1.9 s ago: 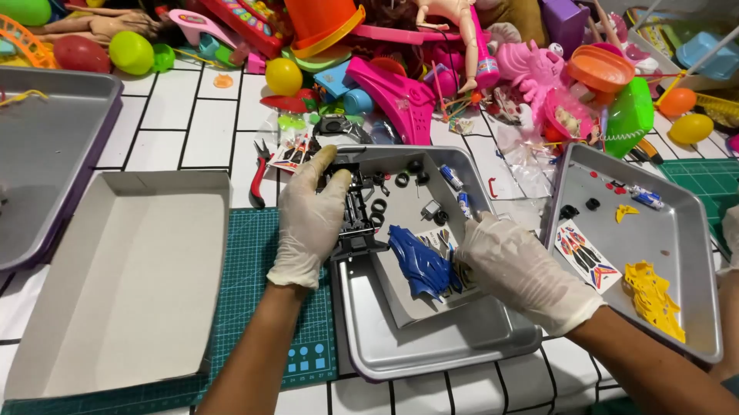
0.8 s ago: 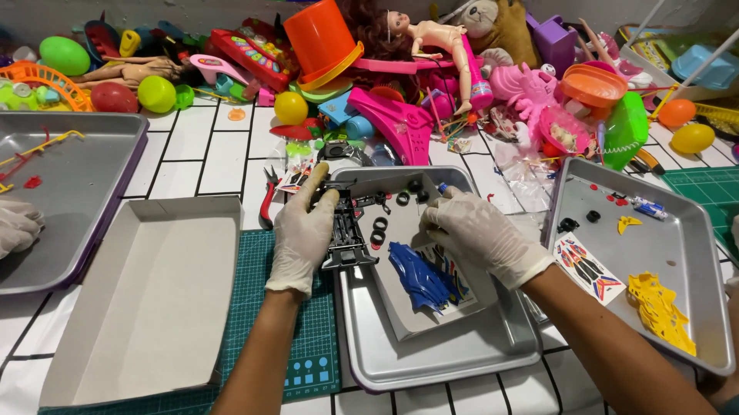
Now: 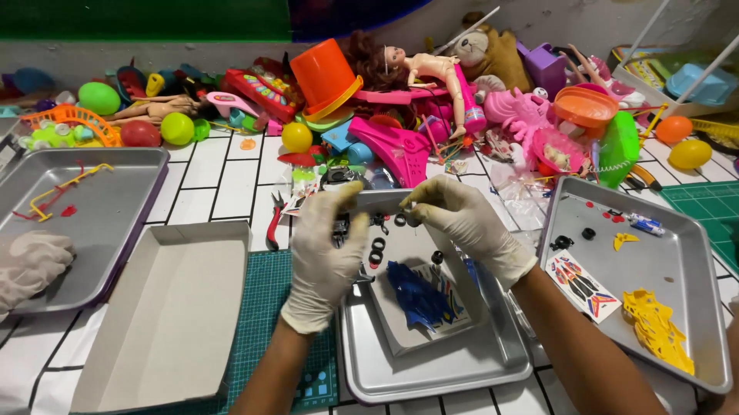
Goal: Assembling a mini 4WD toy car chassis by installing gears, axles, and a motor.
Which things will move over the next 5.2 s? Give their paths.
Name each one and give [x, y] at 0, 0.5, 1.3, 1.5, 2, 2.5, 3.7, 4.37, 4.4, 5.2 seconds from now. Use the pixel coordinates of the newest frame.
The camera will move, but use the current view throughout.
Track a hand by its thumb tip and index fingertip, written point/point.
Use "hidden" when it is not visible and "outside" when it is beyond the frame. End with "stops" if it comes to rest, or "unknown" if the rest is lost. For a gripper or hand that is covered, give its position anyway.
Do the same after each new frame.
left hand: [362, 215]/[360, 185] [418, 218]/[423, 186] [413, 222]/[415, 202] [417, 223]/[417, 198] [427, 226]/[417, 191] [427, 229]/[419, 198] [421, 226]/[414, 193] [421, 226]/[415, 195] [422, 226]/[415, 195] [414, 223]/[409, 190]
right hand: [404, 212]/[402, 196] [424, 200]/[424, 187] [418, 212]/[421, 197] [419, 212]/[422, 196] [417, 216]/[424, 190] [424, 219]/[430, 199] [425, 221]/[431, 206] [427, 219]/[430, 204] [427, 219]/[430, 204] [424, 208]/[425, 195]

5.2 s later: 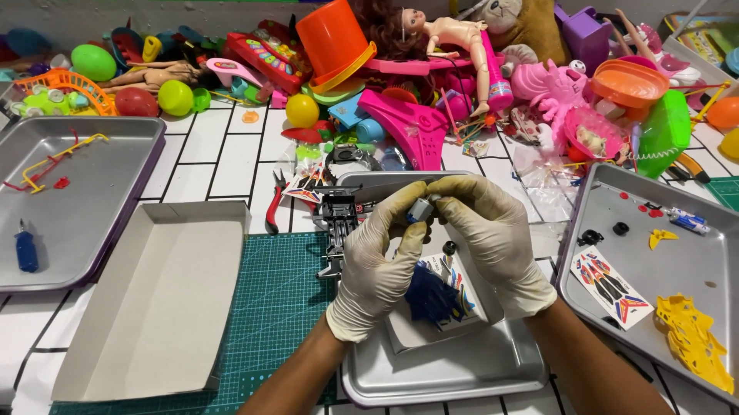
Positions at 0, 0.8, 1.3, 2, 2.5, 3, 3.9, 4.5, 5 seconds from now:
small silver motor: [419, 211] [418, 213] [421, 212] [427, 215] [431, 221] [436, 224] [433, 225] stops
left hand: [420, 218]/[414, 180] [413, 218]/[415, 182] [420, 218]/[418, 181] [427, 225]/[419, 190] [440, 231]/[431, 189] [446, 230]/[438, 191] [446, 231]/[433, 190] [440, 231]/[424, 193] [437, 237]/[425, 199]
right hand: [433, 199]/[433, 184] [429, 206]/[429, 192] [435, 202]/[439, 188] [443, 200]/[450, 184] [447, 205]/[450, 195] [454, 208]/[453, 202] [453, 208]/[447, 202] [450, 206]/[450, 191] [442, 209]/[442, 201]

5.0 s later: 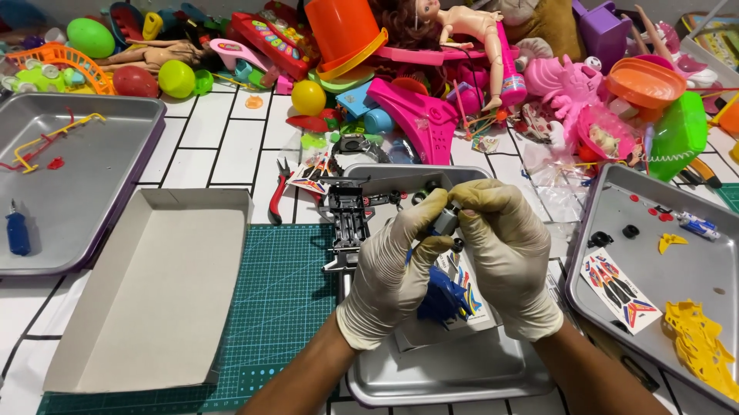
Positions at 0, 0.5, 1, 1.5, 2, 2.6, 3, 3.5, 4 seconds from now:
black toy car chassis: [348, 225] [348, 225] [348, 225] [348, 225] [355, 232] [349, 220] [352, 224] [378, 242] [389, 258]
small silver motor: [445, 221] [445, 221] [441, 210] [450, 197] [433, 209] [424, 223] [428, 220] [441, 231] hidden
left hand: [454, 235]/[443, 194] [453, 233]/[443, 192] [445, 225]/[430, 178] [444, 227]/[419, 165] [373, 179]/[368, 156] [347, 206]/[328, 194] [348, 205]/[333, 191] [375, 215]/[370, 206] [398, 226]/[390, 210]
right hand: [458, 206]/[458, 197] [458, 204]/[457, 198] [459, 201]/[458, 176] [458, 189]/[476, 158] [419, 221]/[416, 190] [413, 246]/[408, 212] [415, 237]/[413, 210] [416, 233]/[404, 205] [415, 234]/[400, 215]

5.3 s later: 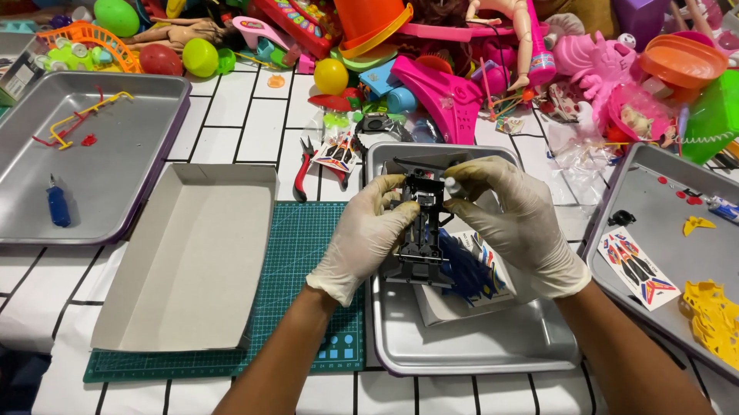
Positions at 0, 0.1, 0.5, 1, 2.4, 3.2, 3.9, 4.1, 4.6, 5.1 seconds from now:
black toy car chassis: [423, 227] [424, 228] [432, 241] [431, 239] [429, 246] [432, 244] [432, 234] [430, 233] [427, 226] [422, 235]
small silver motor: [453, 188] [448, 190] [437, 199] [430, 201] [428, 209] [429, 208] [433, 201] [432, 200] [434, 197] hidden
left hand: [422, 207]/[410, 181] [424, 211]/[410, 184] [435, 217]/[422, 189] [436, 216]/[422, 189] [443, 213]/[427, 192] [447, 212]/[437, 195] [443, 221]/[423, 178] [442, 220]/[425, 175] [429, 218]/[418, 170] [426, 205]/[417, 167]
right hand: [444, 202]/[453, 170] [442, 203]/[449, 175] [437, 209]/[452, 200] [435, 208]/[441, 202] [431, 204]/[435, 227] [435, 196]/[441, 222] [440, 188]/[447, 215] [439, 184]/[447, 213] [455, 193]/[474, 173] [439, 208]/[442, 195]

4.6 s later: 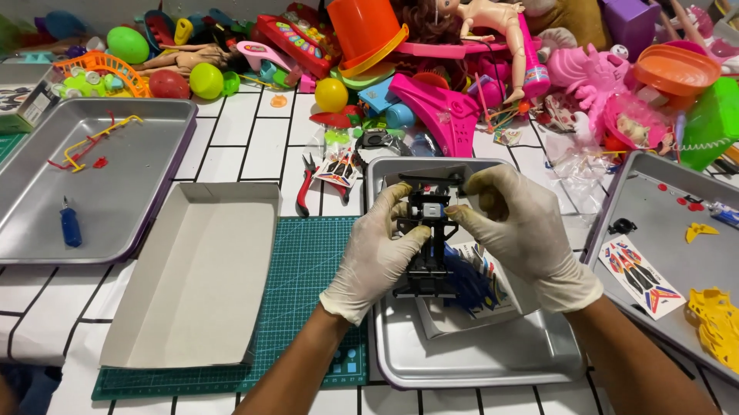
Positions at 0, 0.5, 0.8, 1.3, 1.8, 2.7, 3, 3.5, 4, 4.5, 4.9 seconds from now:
black toy car chassis: [426, 240] [422, 249] [425, 250] [419, 247] [423, 256] stops
small silver motor: [432, 211] hidden hidden hidden hidden [449, 224] [465, 206] [450, 236] [455, 227] [439, 219] [439, 216]
left hand: [428, 232]/[415, 185] [425, 219]/[415, 183] [424, 221]/[418, 182] [423, 218]/[419, 181] [431, 230]/[430, 188] [439, 237]/[439, 201] [433, 236]/[432, 191] [441, 233]/[437, 193] stops
right hand: [452, 207]/[471, 187] [438, 222]/[439, 209] [440, 220]/[449, 210] [438, 226]/[427, 207] [446, 221]/[440, 217] [456, 239]/[439, 213] [462, 231]/[456, 179] [461, 255]/[450, 215] [465, 244]/[452, 200] [454, 228]/[432, 209] [457, 229]/[438, 209]

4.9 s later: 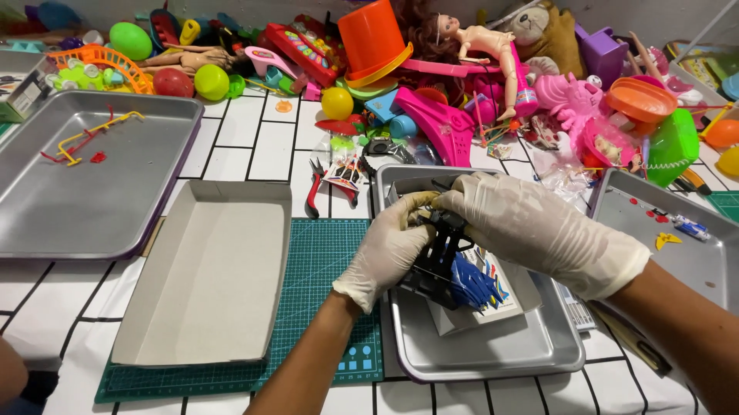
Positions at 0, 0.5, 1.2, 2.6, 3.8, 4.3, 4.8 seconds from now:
left hand: [441, 235]/[451, 199] [449, 223]/[445, 198] [451, 222]/[438, 202] [440, 207]/[428, 193] stops
right hand: [467, 229]/[451, 210] [465, 228]/[447, 211] [466, 224]/[469, 208] [444, 210]/[447, 211] [431, 198]/[435, 198] [438, 194]/[435, 203] [433, 204]/[434, 205]

